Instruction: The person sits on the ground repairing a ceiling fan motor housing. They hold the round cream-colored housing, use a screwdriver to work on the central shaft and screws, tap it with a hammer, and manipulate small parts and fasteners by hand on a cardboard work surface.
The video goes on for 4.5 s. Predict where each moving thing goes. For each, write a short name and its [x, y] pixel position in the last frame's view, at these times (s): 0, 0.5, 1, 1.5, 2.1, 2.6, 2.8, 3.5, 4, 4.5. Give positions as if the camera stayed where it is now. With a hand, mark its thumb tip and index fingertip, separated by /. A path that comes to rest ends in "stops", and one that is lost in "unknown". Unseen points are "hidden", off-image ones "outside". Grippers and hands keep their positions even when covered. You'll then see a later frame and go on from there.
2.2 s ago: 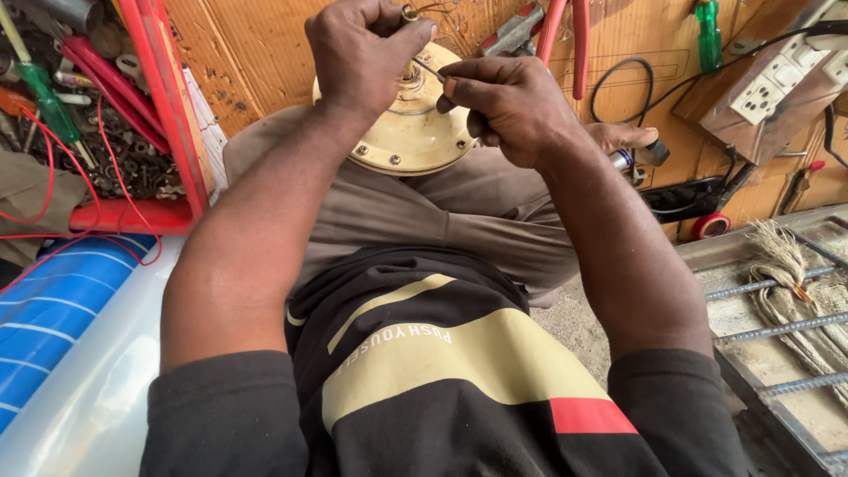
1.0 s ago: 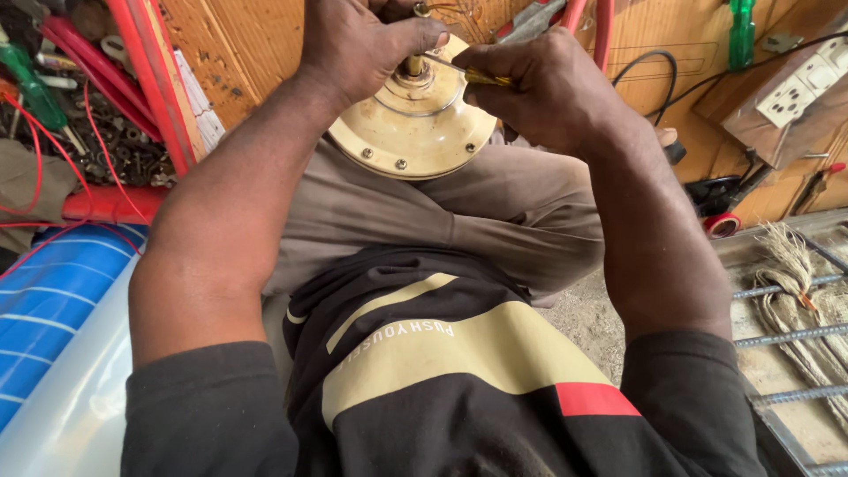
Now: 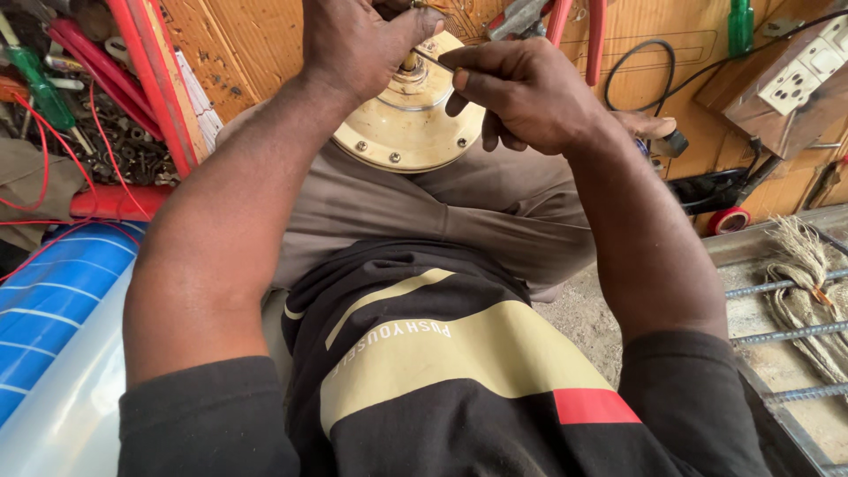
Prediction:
round cream fan motor housing: [405, 105] [405, 103] [406, 108] [408, 105] [411, 103] [410, 98] [411, 98] [412, 90] [421, 91] [421, 94]
yellow-handled screwdriver: [460, 77] [462, 69] [462, 94] [457, 88] [452, 93] [453, 89] [452, 91] [452, 87] [488, 97] [498, 14]
left hand: [437, 17]/[418, 10] [443, 24]/[419, 25] [444, 19]/[421, 18] [446, 26]/[422, 25] [453, 25]/[422, 21] [430, 27]/[433, 14] [414, 39]/[429, 25] [421, 27]/[415, 23] [429, 34]/[414, 31] [426, 20]/[423, 22]
right hand: [465, 76]/[446, 61] [468, 80]/[450, 61] [475, 75]/[449, 75] [459, 82]/[443, 75] [449, 92]/[443, 76] [450, 83]/[442, 71] [453, 88]/[441, 77] [444, 85]/[440, 68] [493, 113]/[483, 86] [442, 15]/outside

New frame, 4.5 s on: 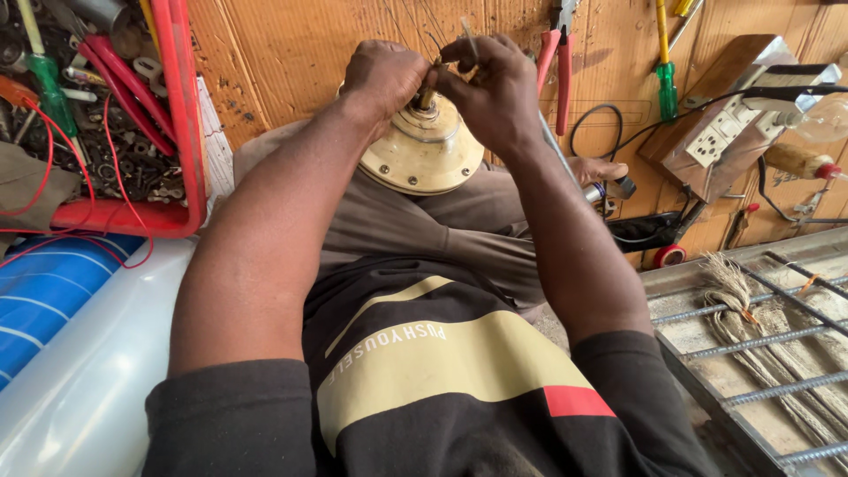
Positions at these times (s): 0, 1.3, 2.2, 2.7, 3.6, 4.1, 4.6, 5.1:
yellow-handled screwdriver: [488, 73] [448, 131] [462, 133] [466, 118] [456, 129] [452, 130] [454, 123] [449, 139]
left hand: [427, 73]/[424, 74] [448, 62]/[452, 50] [463, 61]/[453, 54] [452, 66]/[446, 58] [421, 77]/[413, 85] [420, 81]/[413, 76] [422, 78]/[416, 80] [419, 85]/[412, 84]
right hand: [442, 69]/[454, 59] [447, 130]/[443, 117] [461, 122]/[451, 114] [458, 120]/[458, 97] [445, 131]/[439, 114] [444, 115]/[434, 103] [440, 123]/[430, 99] [444, 117]/[431, 106]

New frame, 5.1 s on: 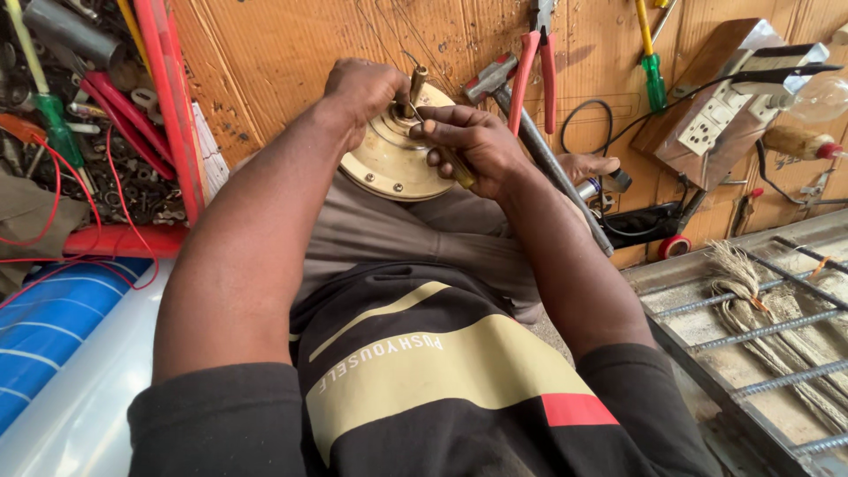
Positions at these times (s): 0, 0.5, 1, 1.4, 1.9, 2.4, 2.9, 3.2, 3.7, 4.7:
yellow-handled screwdriver: [440, 144] [433, 137] [440, 145] [441, 141] [440, 136] [449, 119] [441, 134] [440, 134] [439, 135] [470, 70]
left hand: [407, 94]/[400, 93] [403, 93]/[398, 89] [441, 57]/[438, 45] [446, 53]/[436, 53] [445, 55]/[423, 63] [445, 63]/[433, 49] [426, 57]/[424, 55] [433, 64]/[423, 63] [401, 85]/[400, 75] [411, 106]/[402, 87]
right hand: [432, 123]/[421, 114] [419, 132]/[417, 115] [432, 152]/[432, 120] [430, 149]/[434, 118] [431, 143]/[430, 116] [439, 134]/[434, 111] [447, 120]/[428, 115] [444, 115]/[427, 113] [427, 134]/[416, 115] [429, 60]/[433, 57]

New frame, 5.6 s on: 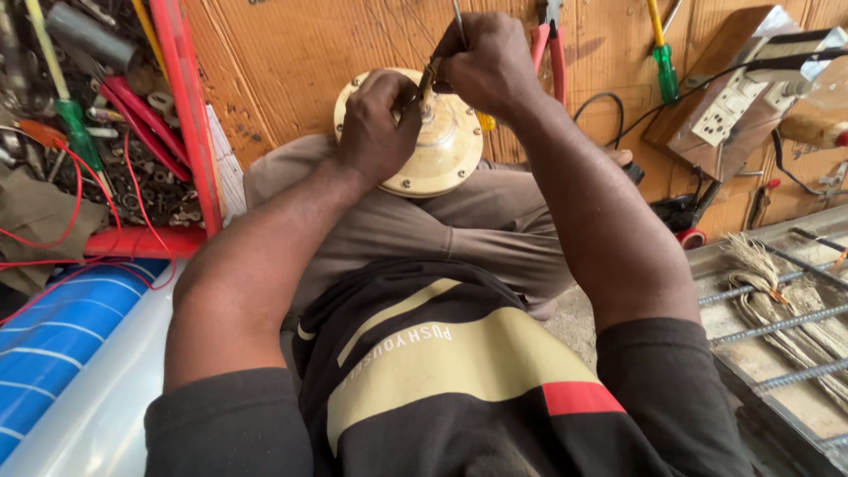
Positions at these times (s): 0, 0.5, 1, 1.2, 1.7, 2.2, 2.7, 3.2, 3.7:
yellow-handled screwdriver: [473, 69] [466, 71] [473, 70] [468, 66] [461, 64] [461, 72] [465, 90] [452, 135] [449, 118]
left hand: [416, 101]/[410, 96] [415, 103]/[414, 94] [412, 100]/[413, 97] [413, 100]/[408, 98] [408, 105]/[406, 101] [405, 98]/[399, 96] [402, 97]/[397, 97] [403, 94]/[399, 97] [398, 99]/[395, 96]
right hand: [445, 60]/[441, 60] [444, 65]/[438, 59] [439, 62]/[435, 61] [440, 53]/[436, 56] [432, 64]/[431, 64] [430, 65]/[428, 54] [429, 78]/[431, 55] [441, 141]/[444, 118] [432, 126]/[430, 110]

